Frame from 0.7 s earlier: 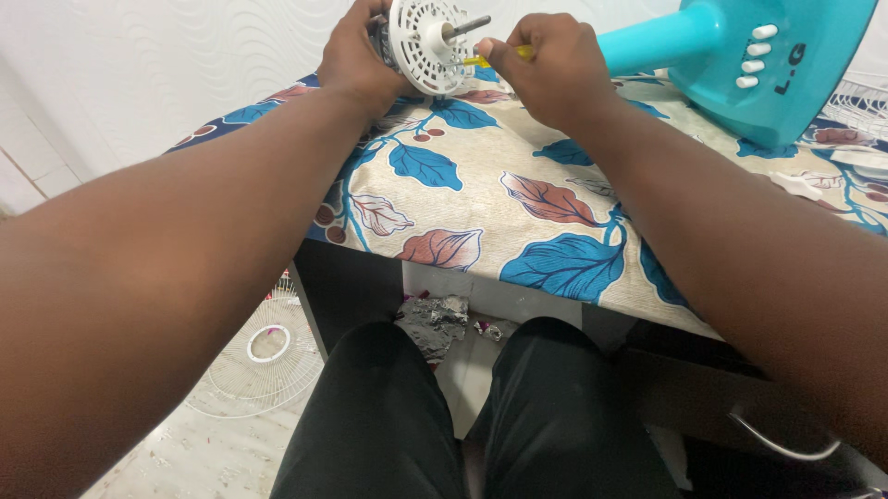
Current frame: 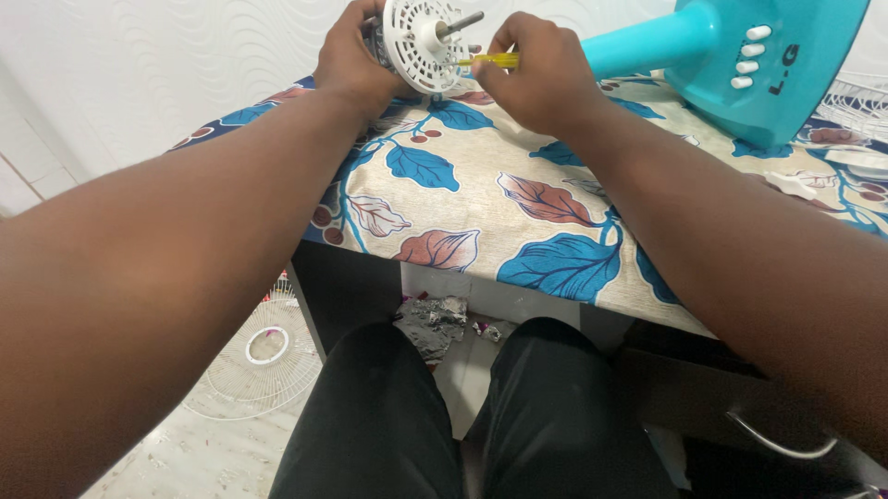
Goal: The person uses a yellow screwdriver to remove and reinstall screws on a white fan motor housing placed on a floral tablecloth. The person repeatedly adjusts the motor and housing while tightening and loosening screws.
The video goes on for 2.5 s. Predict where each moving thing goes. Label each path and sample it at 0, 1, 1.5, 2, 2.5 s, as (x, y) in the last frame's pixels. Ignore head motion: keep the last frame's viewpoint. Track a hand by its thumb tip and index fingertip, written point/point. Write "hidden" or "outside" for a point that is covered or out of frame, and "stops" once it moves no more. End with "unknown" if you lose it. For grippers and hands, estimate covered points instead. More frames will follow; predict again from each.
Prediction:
yellow screwdriver: (494, 60) (487, 59) (490, 65) (496, 70) (475, 77)
right hand: (477, 59)/(502, 57) (477, 65)/(490, 50) (479, 73)/(496, 55) (469, 68)/(491, 69) (476, 70)/(490, 95)

